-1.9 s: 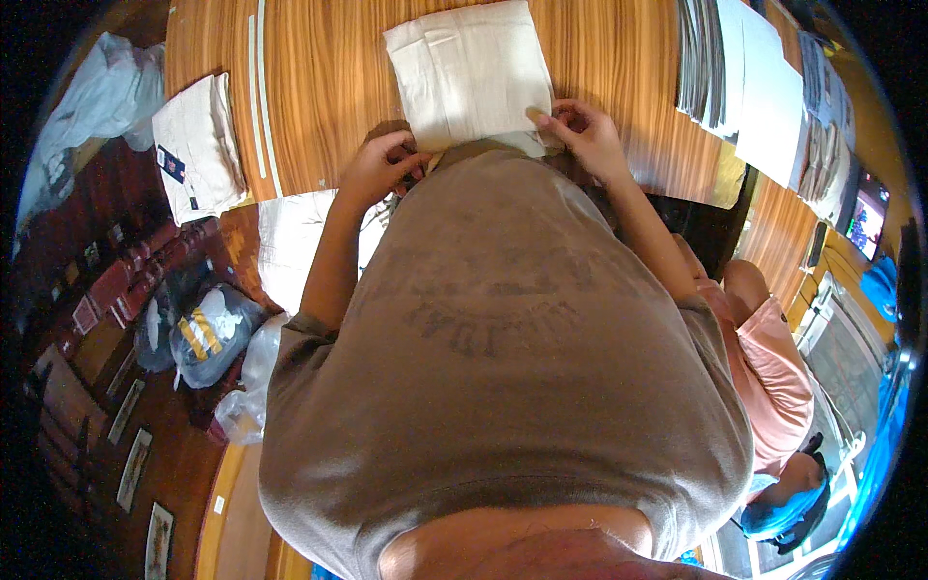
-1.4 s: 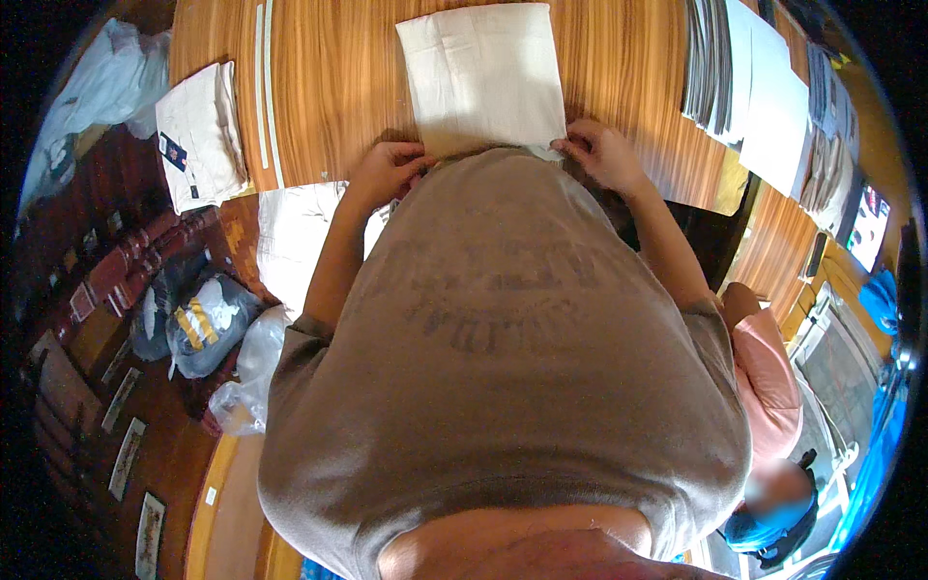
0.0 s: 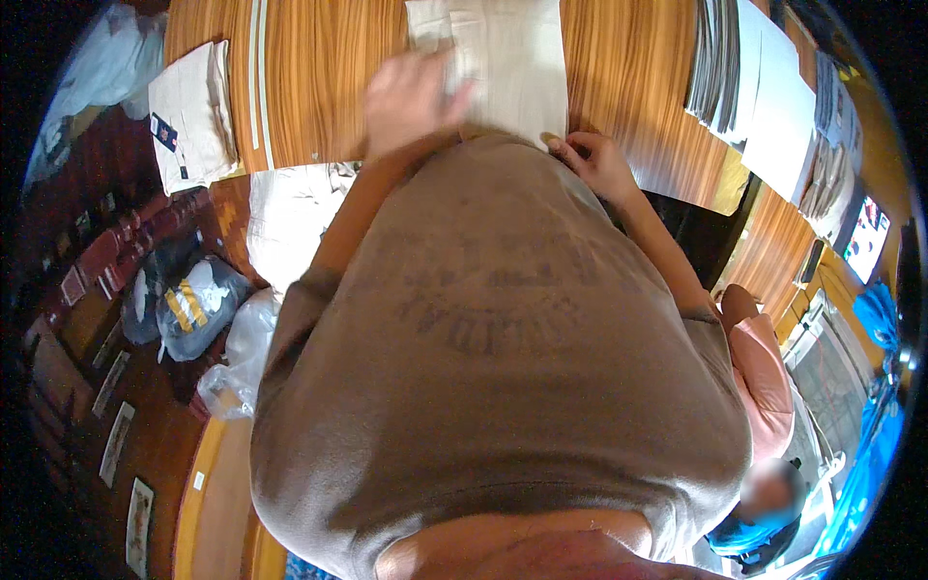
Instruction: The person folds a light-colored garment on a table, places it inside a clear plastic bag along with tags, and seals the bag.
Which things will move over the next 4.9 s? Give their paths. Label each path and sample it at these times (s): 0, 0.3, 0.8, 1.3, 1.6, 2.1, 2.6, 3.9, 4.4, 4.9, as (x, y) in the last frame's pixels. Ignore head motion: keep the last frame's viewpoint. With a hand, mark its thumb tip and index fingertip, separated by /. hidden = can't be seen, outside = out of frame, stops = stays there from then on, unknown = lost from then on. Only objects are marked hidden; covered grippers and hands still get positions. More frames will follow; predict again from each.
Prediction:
folded cream shirt with tags: (490, 65) (486, 70) (485, 73) (476, 73) (482, 53) (475, 75) (430, 69) (182, 124) stops
cream long-sleeved shirt: hidden hidden hidden hidden hidden hidden hidden (295, 249) (311, 245) (236, 328)
left hand: (474, 112)/(453, 77) (516, 137)/(512, 60) (455, 151)/(468, 113) (424, 137)/(451, 115) (378, 56)/(388, 34) (392, 85)/(367, 83) (392, 61)/(369, 49) (327, 272)/(317, 271) (306, 278)/(306, 276) (228, 424)/(224, 421)
right hand: (555, 144)/(563, 151) (540, 88)/(556, 68) (515, 124)/(499, 78) (563, 140)/(558, 126) outside (621, 69)/(626, 65) (507, 77)/(516, 70) (319, 176)/(312, 178) (274, 200)/(271, 187) unknown

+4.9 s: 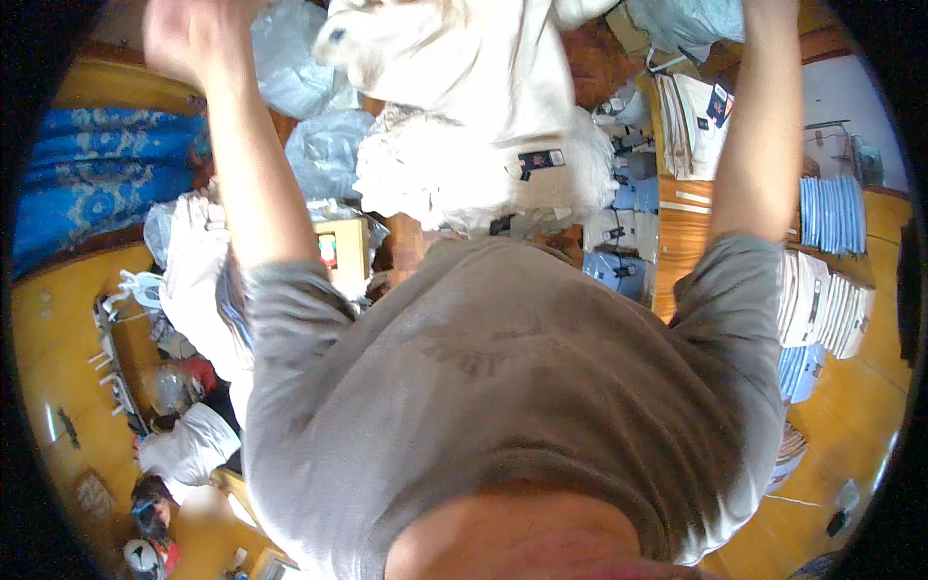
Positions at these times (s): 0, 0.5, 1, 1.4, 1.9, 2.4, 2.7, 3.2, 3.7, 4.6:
cream long-sleeved shirt: (464, 65) (550, 208) (694, 351) (713, 353) (673, 277) (666, 300) (675, 328) (658, 314) stops
stack of bagged cream shirts: (805, 300) (805, 300) (805, 300) (805, 300) (805, 300) (805, 300) (805, 300) (801, 295) (803, 295) (785, 281)
left hand: (307, 3)/outside (476, 228)/(484, 185) (636, 210)/(636, 211) (736, 273)/(710, 274) (668, 210)/(657, 196) (665, 230)/(684, 220) (718, 271)/(738, 247) (780, 247)/(770, 220) (795, 261)/(804, 234) (805, 243)/(796, 235)

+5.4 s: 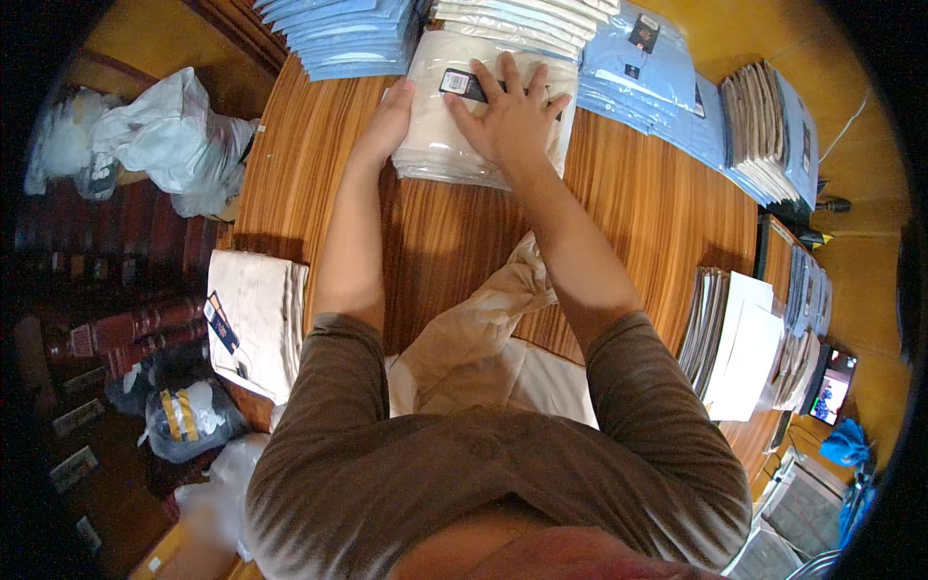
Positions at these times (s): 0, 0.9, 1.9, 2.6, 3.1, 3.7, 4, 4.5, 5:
cream long-sleeved shirt: (486, 362) (486, 362) (486, 362) (516, 364) (504, 358) (501, 363) (493, 359) (438, 429) (311, 577)
stack of bagged cream shirts: (483, 113) (480, 114) (484, 110) (447, 178) stops
left hand: (406, 81)/(415, 81) (417, 71)/(432, 88) (431, 73)/(435, 87) (500, 338)/(514, 305) (416, 276)/(405, 253) (448, 323)/(435, 290) (443, 307)/(429, 284) (418, 430)/(410, 415) outside
right hand: (451, 101)/(481, 60) (547, 87)/(538, 101) (552, 115)/(542, 142) (582, 327)/(601, 298) (578, 346)/(619, 319) (584, 334)/(622, 312) (511, 321)/(524, 295) (450, 497)/(449, 489) (345, 510)/(331, 477)

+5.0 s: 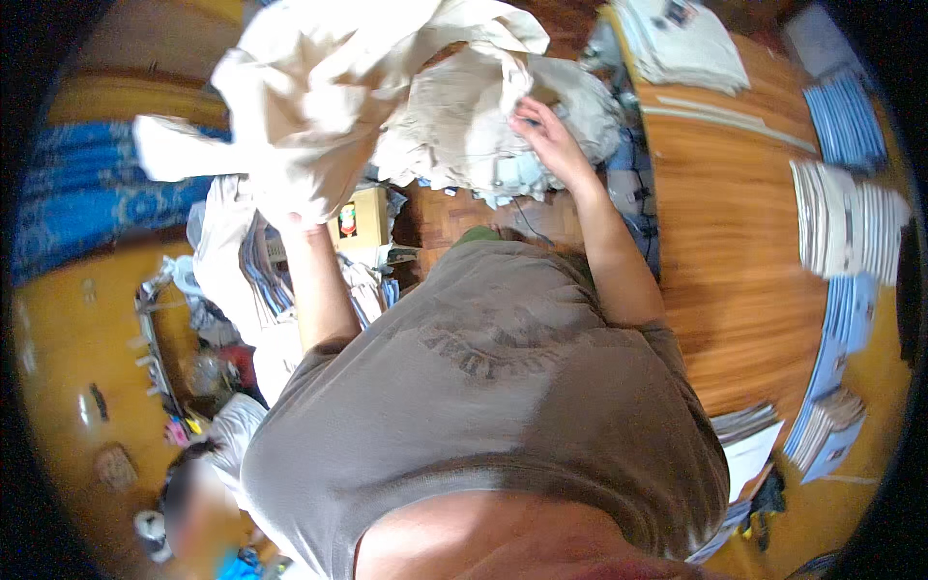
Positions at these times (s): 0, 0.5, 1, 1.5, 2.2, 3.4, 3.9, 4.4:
cream long-sleeved shirt: (326, 94) (254, 201) (240, 315) (291, 310) (464, 191) (496, 124) (520, 97) (520, 97)
left hand: (247, 148)/(278, 117) (161, 238)/(169, 213) (137, 370)/(127, 333) (160, 346)/(151, 294) (302, 265)/(315, 262) (407, 180)/(390, 179) (344, 254)/(338, 266) (320, 235)/(310, 238)
right hand: (507, 122)/(522, 105) (342, 154)/(339, 179) (304, 151)/(300, 166) (418, 228)/(422, 235) (533, 98)/(520, 105) (582, 116)/(591, 104) (486, 156)/(490, 152) (537, 217)/(548, 215)

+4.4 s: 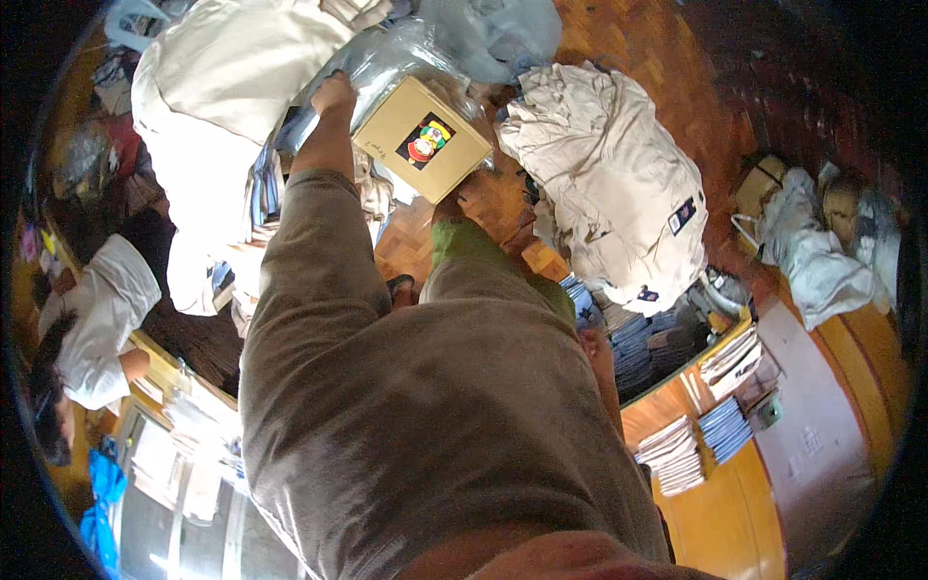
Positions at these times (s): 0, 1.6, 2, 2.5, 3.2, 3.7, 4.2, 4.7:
bundle of clear plastic bags: (362, 75) (651, 485) (660, 494) (654, 494) (656, 501) (646, 493) (655, 504) (647, 496)
left hand: (353, 92)/(335, 79) (632, 466)/(667, 463) (651, 484)/(670, 485) (654, 480)/(657, 477) (652, 492)/(651, 497) (644, 483)/(648, 486) (648, 503)/(656, 501) (638, 497)/(645, 499)
right hand: (578, 335)/(580, 333) (631, 473)/(630, 483) (648, 485)/(648, 485) (646, 493)/(645, 497) (646, 499)/(648, 502) (647, 510)/(650, 513) (655, 527)/(655, 531) (642, 548)/(642, 550)

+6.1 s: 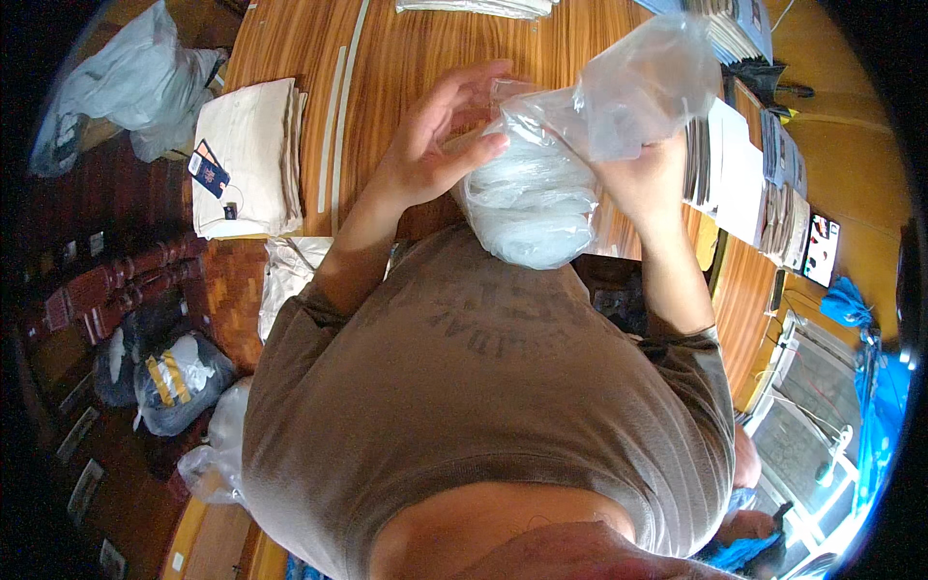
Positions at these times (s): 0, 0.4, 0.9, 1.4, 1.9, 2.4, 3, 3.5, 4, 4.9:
folded cream shirt with tags: (241, 159) (241, 159) (241, 159) (241, 159) (241, 159) (241, 159) (241, 159) (241, 159) (241, 170) (259, 173)
bundle of clear plastic bags: (531, 196) (543, 213) (536, 211) (529, 210) (533, 188) outside outside outside stops
single clear plastic bag: (645, 87) (647, 97) (750, 134) (749, 218) (621, 176) (556, 180) (586, 166) (559, 145) (359, 153) (344, 253)
stack of unbagged folded cream shirts: (249, 161) (249, 161) (249, 161) (249, 161) (249, 161) (249, 161) (249, 161) (249, 161) (244, 175) (260, 180)
left hand: (506, 148)/(497, 64) (625, 161)/(629, 47) (631, 145)/(622, 112) (593, 137)/(592, 115) (472, 211)/(478, 101) (372, 42)/(352, 8) outside (192, 216)/(174, 223) (247, 198)/(223, 228) (229, 162)/(227, 150)
right hand: (566, 131)/(573, 94) (664, 109)/(676, 96) unknown

